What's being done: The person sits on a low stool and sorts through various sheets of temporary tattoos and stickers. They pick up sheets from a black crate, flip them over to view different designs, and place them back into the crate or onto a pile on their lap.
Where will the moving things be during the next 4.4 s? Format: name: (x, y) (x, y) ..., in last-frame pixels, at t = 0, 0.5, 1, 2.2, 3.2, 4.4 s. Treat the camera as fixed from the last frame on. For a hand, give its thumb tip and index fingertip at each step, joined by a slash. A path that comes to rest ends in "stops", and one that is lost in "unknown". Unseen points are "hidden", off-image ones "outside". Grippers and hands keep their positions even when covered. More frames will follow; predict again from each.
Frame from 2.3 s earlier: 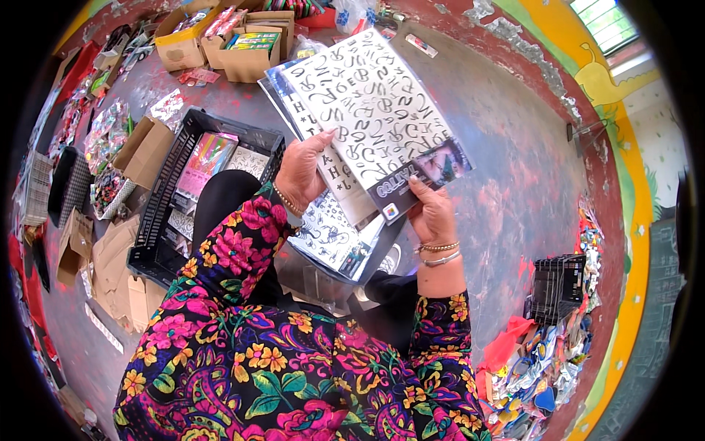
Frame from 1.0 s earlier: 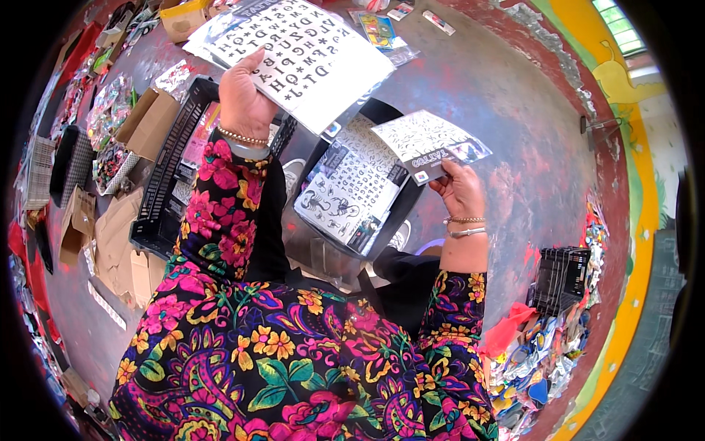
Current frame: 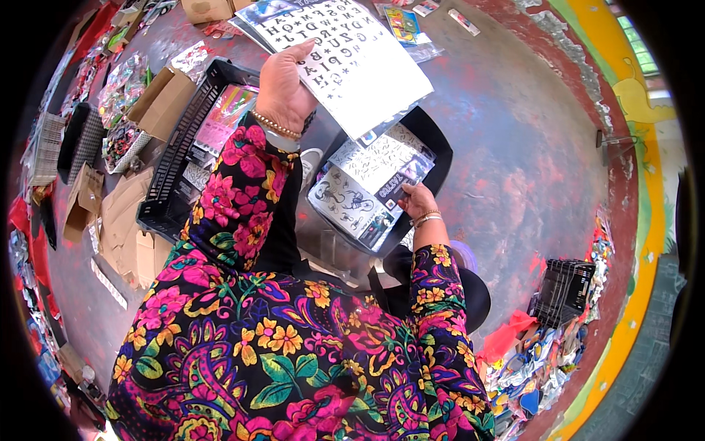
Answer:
block-letter tattoo sheet pack: (342, 61) (349, 72) (342, 77) (347, 87) (418, 116) (436, 134)
left hand: (311, 41)/(323, 36) (313, 47)/(325, 43) (315, 51)/(325, 47) (319, 60)/(331, 55) (392, 110)/(403, 104) (375, 77)/(405, 84)
right hand: (403, 184)/(403, 180) (411, 197)/(408, 196) (408, 199)/(406, 200) (401, 191)/(405, 190) (456, 135)/(460, 118) (482, 140)/(478, 126)

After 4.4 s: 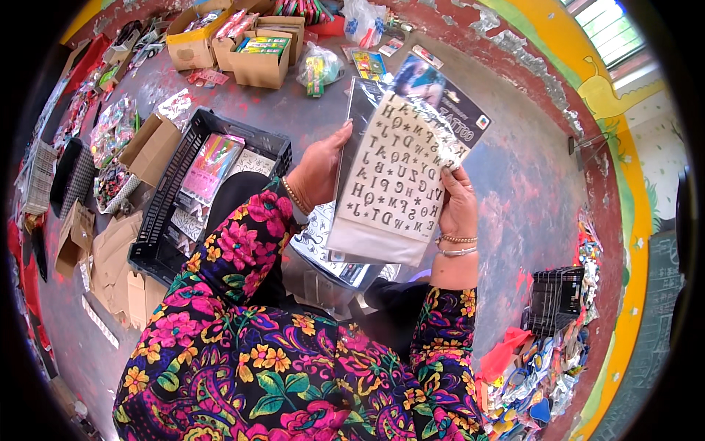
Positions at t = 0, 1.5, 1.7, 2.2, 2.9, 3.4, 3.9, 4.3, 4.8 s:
block-letter tattoo sheet pack: (405, 171) (507, 215) (501, 216) (499, 216) (498, 212) (494, 211) (452, 167) (393, 137) (383, 142)
butterfly tattoo sheet: (361, 121) (377, 157) (376, 159) (375, 164) (380, 168) (382, 174) (361, 174) (382, 231) (429, 126)
left hand: (348, 124)/(374, 129) (352, 140)/(362, 131) (352, 142)/(362, 134) (353, 143)/(363, 136) (362, 151)/(370, 135) (365, 166)/(380, 149) (349, 161)/(363, 150) (375, 160)/(397, 160) (372, 170)/(380, 155)
right hand: (448, 170)/(444, 158) (473, 179)/(468, 179) (470, 179)/(466, 179) (471, 178)/(464, 175) (466, 178)/(457, 175) (470, 179)/(448, 173) (501, 170)/(495, 165) (402, 182)/(400, 160) (354, 183)/(379, 147)

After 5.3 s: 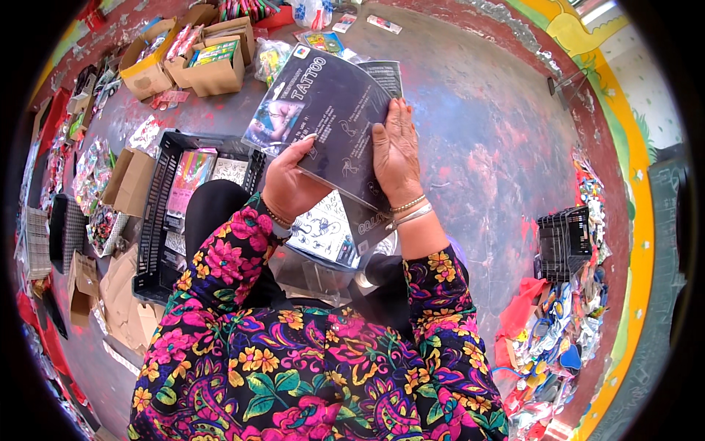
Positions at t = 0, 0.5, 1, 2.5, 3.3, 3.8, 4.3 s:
butterfly tattoo sheet: (369, 215) (358, 199) (405, 194) (342, 191) (345, 203) (325, 186) (328, 177)
left hand: (311, 136)/(341, 128) (284, 121)/(307, 111) (307, 148)/(314, 135) (298, 131)/(310, 119) (302, 125)/(314, 121) (278, 117)/(284, 109) (282, 121)/(288, 115)
right hand: (375, 127)/(395, 102) (449, 120)/(465, 112) (290, 191)/(308, 137) (408, 140)/(406, 134) (360, 153)/(358, 149) (394, 152)/(393, 144) (391, 146)/(415, 118)

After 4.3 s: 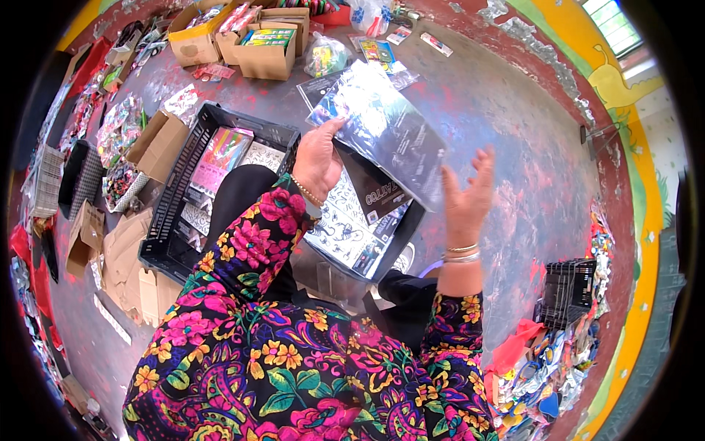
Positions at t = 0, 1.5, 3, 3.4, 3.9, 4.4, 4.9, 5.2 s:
block-letter tattoo sheet pack: (380, 132) (402, 182) (404, 184) (348, 201) stops
butterfly tattoo sheet: (374, 185) (324, 94) (352, 110) (355, 115) (405, 148) (394, 174) (418, 146) (417, 164)
left hand: (341, 120)/(348, 115) (274, 79)/(300, 70) (294, 84)/(318, 78) (301, 91)/(324, 87) (343, 101)/(354, 98) (363, 109)/(388, 113) (383, 142)/(397, 118) (388, 139)/(400, 130)
right hand: (443, 170)/(470, 148) (402, 206)/(399, 200) (379, 206)/(372, 207) (398, 162)/(382, 164) (447, 153)/(440, 147) (445, 184)/(440, 174) (475, 170)/(468, 153) (462, 175)/(455, 161)

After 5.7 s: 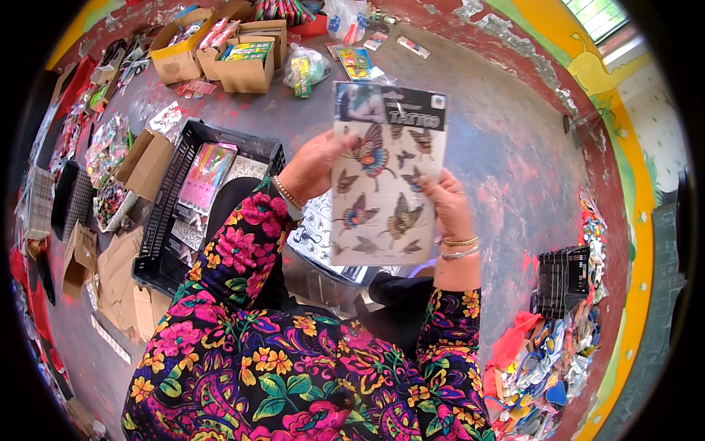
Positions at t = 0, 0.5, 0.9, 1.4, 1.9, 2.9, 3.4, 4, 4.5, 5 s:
butterfly tattoo sheet: (386, 174) (398, 163) (454, 174) (398, 157) (345, 164) (337, 235) (334, 240) (337, 245) (298, 266) (298, 266)
left hand: (347, 127)/(366, 130) (319, 112)/(361, 116) (320, 110)/(364, 119) (321, 108)/(355, 119) (353, 158)/(363, 146) (338, 127)/(339, 122) (346, 140)/(346, 135) (355, 151)/(354, 148) (387, 154)/(380, 162) (218, 159)/(220, 159)
right hand: (435, 175)/(428, 165) (452, 175)/(440, 170) (439, 171)/(432, 167) (437, 159)/(431, 156) (455, 160)/(466, 149) (367, 217)/(366, 218) (363, 228)/(360, 226) (355, 234)/(357, 231) (315, 204)/(312, 193) (358, 221)/(351, 216)

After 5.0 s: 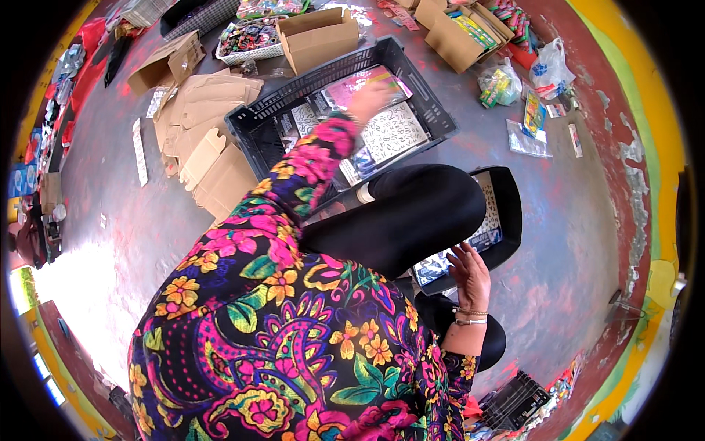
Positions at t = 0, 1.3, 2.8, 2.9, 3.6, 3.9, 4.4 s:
stack of cursive-letter tattoo packs: (382, 139) (380, 152) (392, 151) (386, 149) (375, 160) (387, 161) (395, 146)
left hand: (393, 96)/(393, 97) (336, 165)/(339, 168) (366, 171)/(368, 164) (358, 153)/(363, 150) (350, 173)/(347, 173) (362, 163)/(364, 163) (370, 145)/(376, 144)
right hand: (468, 254)/(464, 244) (458, 287)/(453, 280) (458, 292)/(453, 284) (457, 291)/(451, 285) (456, 290)/(451, 281) stops

